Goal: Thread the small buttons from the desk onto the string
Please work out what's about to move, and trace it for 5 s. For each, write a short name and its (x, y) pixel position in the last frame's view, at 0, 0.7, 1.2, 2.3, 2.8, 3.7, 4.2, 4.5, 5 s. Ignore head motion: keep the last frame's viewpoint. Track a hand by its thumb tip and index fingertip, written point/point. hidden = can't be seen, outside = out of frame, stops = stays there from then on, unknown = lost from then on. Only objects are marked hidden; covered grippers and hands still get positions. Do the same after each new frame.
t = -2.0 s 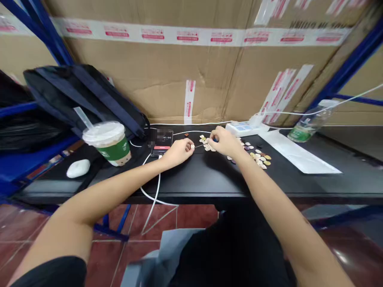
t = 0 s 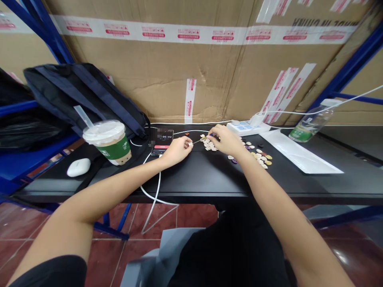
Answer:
blue-handled threading needle: (206, 138) (208, 140) (208, 140) (217, 136) (217, 135) (215, 139) (211, 143) stops
small white button: (190, 143) (193, 146) (194, 149) hidden hidden hidden (198, 153) stops
left hand: (192, 146)/(193, 145) (195, 148)/(194, 147) (194, 150)/(197, 148) (191, 151)/(194, 149) (194, 152)/(195, 148) (194, 153)/(194, 146) (197, 155)/(201, 153) (199, 155)/(196, 155) (199, 155)/(204, 156)
right hand: (207, 137)/(209, 139) (208, 136)/(210, 139) (209, 136)/(210, 139) (214, 133)/(214, 135) (216, 133)/(216, 136) (215, 136)/(216, 138) (210, 138)/(213, 141) stops

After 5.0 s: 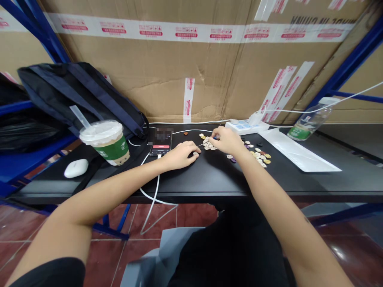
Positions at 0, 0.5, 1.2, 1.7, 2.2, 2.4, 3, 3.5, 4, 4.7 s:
small white button: (196, 153) (194, 149) (191, 147) (189, 144) (188, 142) (188, 143) (190, 146) (192, 148) (194, 149) (190, 149)
left hand: (197, 155)/(202, 155) (195, 153)/(198, 150) (194, 151)/(194, 147) (193, 148)/(193, 145) (193, 145)/(190, 142) (193, 146)/(190, 144) (195, 149)/(193, 146) (194, 151)/(195, 149) (193, 151)/(193, 149) (189, 148)/(191, 147)

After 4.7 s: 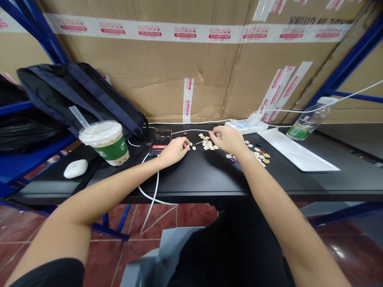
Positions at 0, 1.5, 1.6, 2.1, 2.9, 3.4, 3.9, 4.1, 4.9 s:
blue-handled threading needle: (208, 140) (196, 148) (197, 148) (198, 147) (200, 149) stops
left hand: (189, 148)/(191, 147) (178, 141)/(180, 144) (178, 142)/(180, 145) (178, 145)/(182, 146) (196, 142)/(194, 141) (197, 143)/(194, 141) (197, 144)/(195, 142) stops
right hand: (210, 133)/(212, 138) (192, 151)/(188, 149) (192, 151)/(189, 149) (195, 149)/(192, 147) (196, 145)/(197, 145) (202, 143)/(199, 145) stops

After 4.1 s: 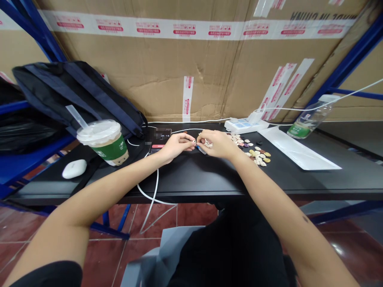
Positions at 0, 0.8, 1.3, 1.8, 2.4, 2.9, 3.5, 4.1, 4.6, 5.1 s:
blue-handled threading needle: (201, 149) (200, 149) (201, 149) (201, 149) (198, 147) (206, 131) (215, 126) (212, 126) (208, 137) (209, 140)
small white button: (194, 143) (194, 144) (194, 145) (193, 143) (185, 147) hidden hidden hidden hidden hidden
left hand: (198, 144)/(195, 142) (198, 145)/(195, 144) (198, 145)/(195, 145) (198, 144)/(194, 142) (186, 147)/(186, 148) (187, 142)/(192, 143) (199, 135)/(201, 136) (189, 144)/(188, 140) (192, 146)/(194, 141) (193, 147)/(192, 143)
right hand: (201, 144)/(199, 146) (201, 145)/(199, 147) (200, 145)/(199, 147) (199, 144)/(197, 142) (201, 149)/(204, 149) (208, 134)/(208, 134) (219, 127)/(218, 127) (219, 128)/(215, 129) (213, 138)/(210, 138) (213, 141)/(210, 141)

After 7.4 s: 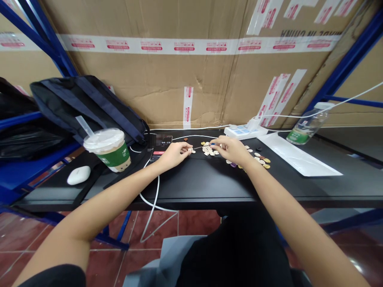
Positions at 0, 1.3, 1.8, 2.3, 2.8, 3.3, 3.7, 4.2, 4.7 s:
blue-handled threading needle: (209, 144) (210, 149) (210, 148) (221, 141) (220, 143) (212, 149) stops
small cream button: (190, 150) (191, 155) hidden hidden hidden (196, 156) (199, 156) (195, 158) (193, 157)
left hand: (192, 153)/(194, 149) (186, 151)/(189, 150) (186, 150)/(191, 151) (189, 154)/(195, 153) (189, 155)/(194, 153) (194, 159)/(198, 158) stops
right hand: (212, 146)/(209, 146) (211, 152)/(209, 151) (213, 149)/(212, 149) (221, 143)/(222, 143) (220, 144)/(220, 145) (215, 149)/(216, 149) stops

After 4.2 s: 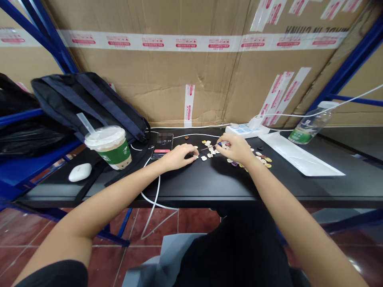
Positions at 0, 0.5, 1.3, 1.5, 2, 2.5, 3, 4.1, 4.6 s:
left hand: (197, 157)/(200, 158) (195, 157)/(199, 156) (194, 159)/(197, 155) (192, 159)/(195, 155) (194, 158)/(196, 156) (194, 155)/(196, 152) stops

